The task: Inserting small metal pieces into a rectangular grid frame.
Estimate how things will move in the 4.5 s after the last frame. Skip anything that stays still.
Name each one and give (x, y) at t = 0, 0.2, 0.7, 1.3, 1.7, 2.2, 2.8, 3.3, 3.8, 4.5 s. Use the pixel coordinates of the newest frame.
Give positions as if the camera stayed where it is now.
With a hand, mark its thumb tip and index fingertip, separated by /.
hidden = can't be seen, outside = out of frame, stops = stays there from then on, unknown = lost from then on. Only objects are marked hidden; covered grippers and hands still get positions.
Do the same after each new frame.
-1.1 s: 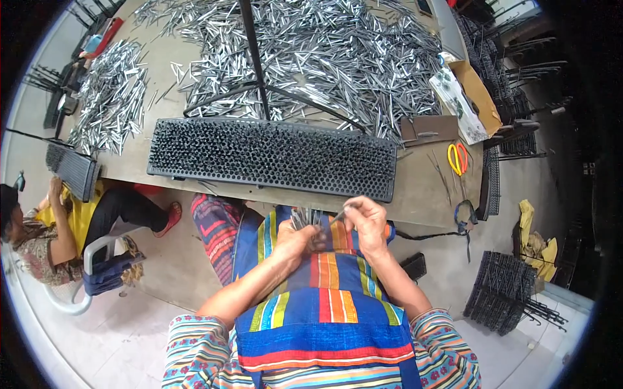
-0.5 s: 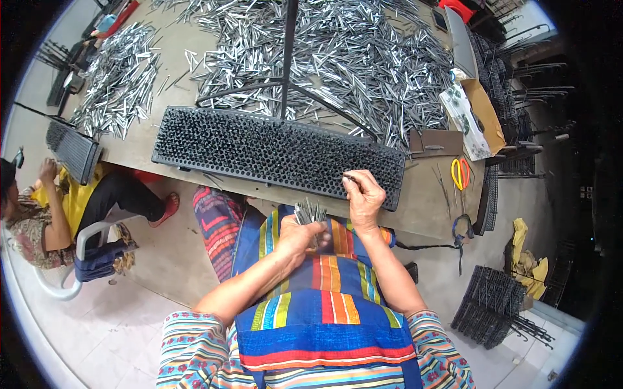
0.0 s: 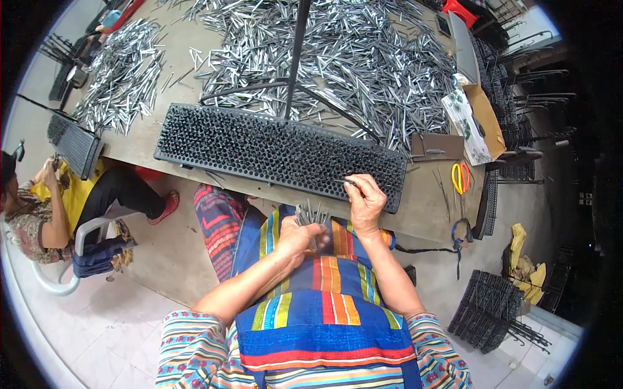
thin metal piece: hidden hidden hidden (337, 208) (360, 181) (353, 182) (352, 184) hidden hidden hidden
thin metal piece: hidden hidden hidden hidden hidden hidden hidden hidden (335, 206) (345, 177)
left hand: (323, 227)/(324, 226) (324, 228)/(325, 227) (324, 222)/(325, 222) (325, 220)/(326, 216) (327, 221)/(327, 217) (328, 221)/(329, 217) (330, 221)/(329, 217) (332, 221)/(332, 217) (336, 224)/(336, 218) (321, 224)/(325, 216)
right hand: (348, 185)/(348, 180) (345, 185)/(345, 179) (340, 183)/(339, 179) (348, 198)/(346, 196) (359, 183)/(358, 179) (353, 185)/(354, 181) (351, 191)/(351, 185) (368, 185)/(371, 185) (340, 208)/(344, 201) (341, 178)/(346, 177)

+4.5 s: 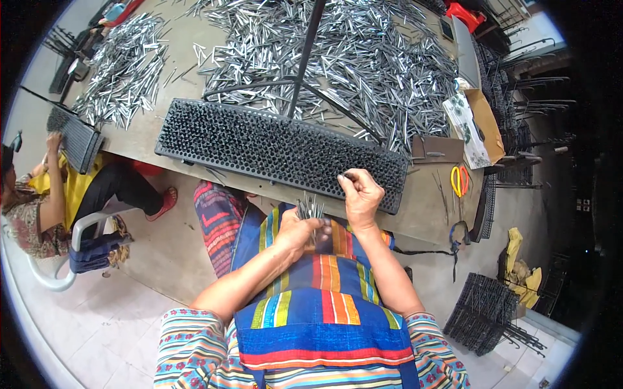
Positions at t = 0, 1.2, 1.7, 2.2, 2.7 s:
bundle of thin metal pieces: (310, 210) (313, 206) (313, 207) (312, 210) (317, 233)
thin metal piece: hidden hidden hidden (333, 214) (358, 184)
left hand: (322, 223)/(326, 215) (326, 217)/(326, 212) (326, 219)/(326, 213) (329, 223)/(330, 216) (327, 247)/(330, 243)
right hand: (343, 177)/(348, 177) (351, 181)/(355, 179) (342, 183)/(342, 179) (333, 211)/(334, 210) (354, 185)/(357, 183)

